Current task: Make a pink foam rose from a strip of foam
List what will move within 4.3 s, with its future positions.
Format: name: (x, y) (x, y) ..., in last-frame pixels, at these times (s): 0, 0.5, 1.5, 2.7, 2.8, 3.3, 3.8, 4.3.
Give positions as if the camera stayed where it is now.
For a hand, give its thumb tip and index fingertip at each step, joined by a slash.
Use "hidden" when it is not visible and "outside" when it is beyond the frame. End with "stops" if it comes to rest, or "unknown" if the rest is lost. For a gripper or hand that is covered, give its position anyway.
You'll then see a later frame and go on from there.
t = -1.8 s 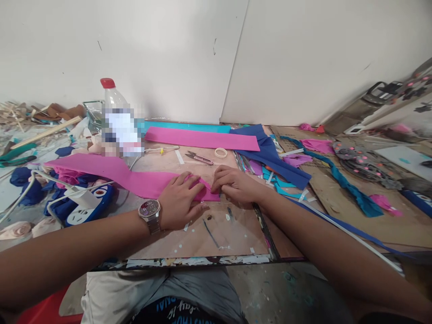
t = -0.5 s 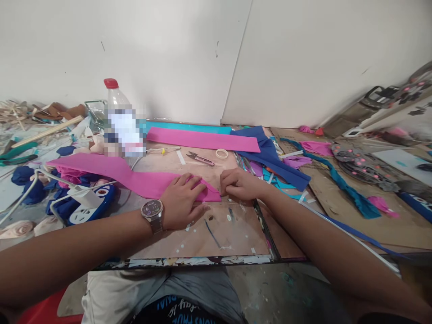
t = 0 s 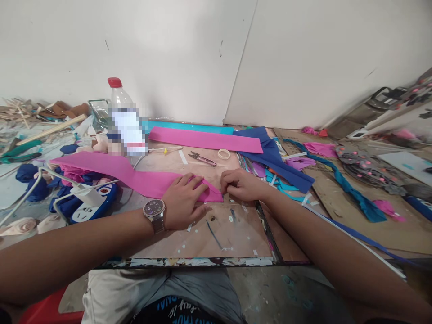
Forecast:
long pink foam strip: (144, 184) (145, 183) (144, 183) (116, 174) (116, 174) (121, 173) stops
left hand: (211, 207)/(208, 189) (212, 207)/(209, 189) (211, 206)/(209, 189) (191, 167)/(192, 170) (188, 167)/(189, 169) (187, 179)/(186, 183) (189, 185)/(191, 188) (191, 184)/(193, 188)
right hand: (230, 188)/(223, 194) (220, 189)/(214, 191) (215, 192)/(212, 186) (204, 177)/(197, 162) (203, 179)/(197, 163) (199, 183)/(195, 176) (197, 189)/(192, 184) (196, 188)/(192, 185)

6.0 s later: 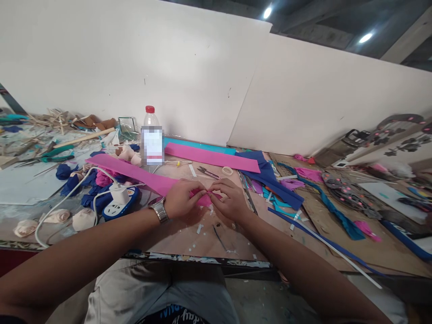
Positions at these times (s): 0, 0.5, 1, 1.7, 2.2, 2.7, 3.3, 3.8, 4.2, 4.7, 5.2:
left hand: (208, 192)/(207, 194) (207, 191)/(205, 193) (207, 192)/(205, 196) (205, 195)/(204, 198) (205, 195)/(205, 199) (205, 194)/(202, 199) (205, 195)/(198, 202) (200, 193)/(203, 198) stops

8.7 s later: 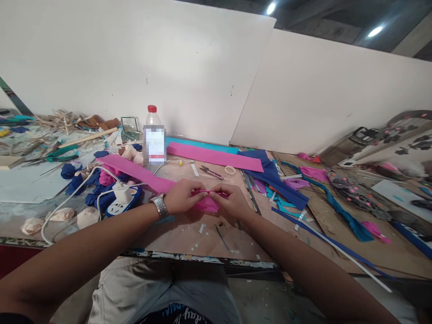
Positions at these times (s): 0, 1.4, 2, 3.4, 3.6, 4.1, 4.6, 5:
left hand: (208, 193)/(206, 198) (209, 189)/(205, 196) (206, 188)/(204, 194) (204, 183)/(205, 182) (204, 183)/(204, 183) (205, 190)/(200, 195) (206, 194)/(203, 200) (208, 193)/(205, 201)

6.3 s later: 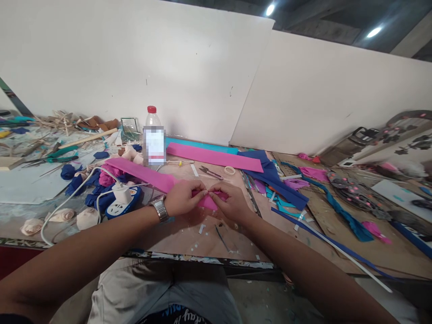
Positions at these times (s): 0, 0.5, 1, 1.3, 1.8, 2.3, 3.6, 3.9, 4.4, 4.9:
left hand: (209, 192)/(205, 195) (208, 191)/(205, 193) (208, 191)/(205, 194) (209, 192)/(205, 195) (208, 193)/(205, 196) (208, 195)/(205, 196) (207, 197)/(204, 202) (208, 198)/(202, 205) stops

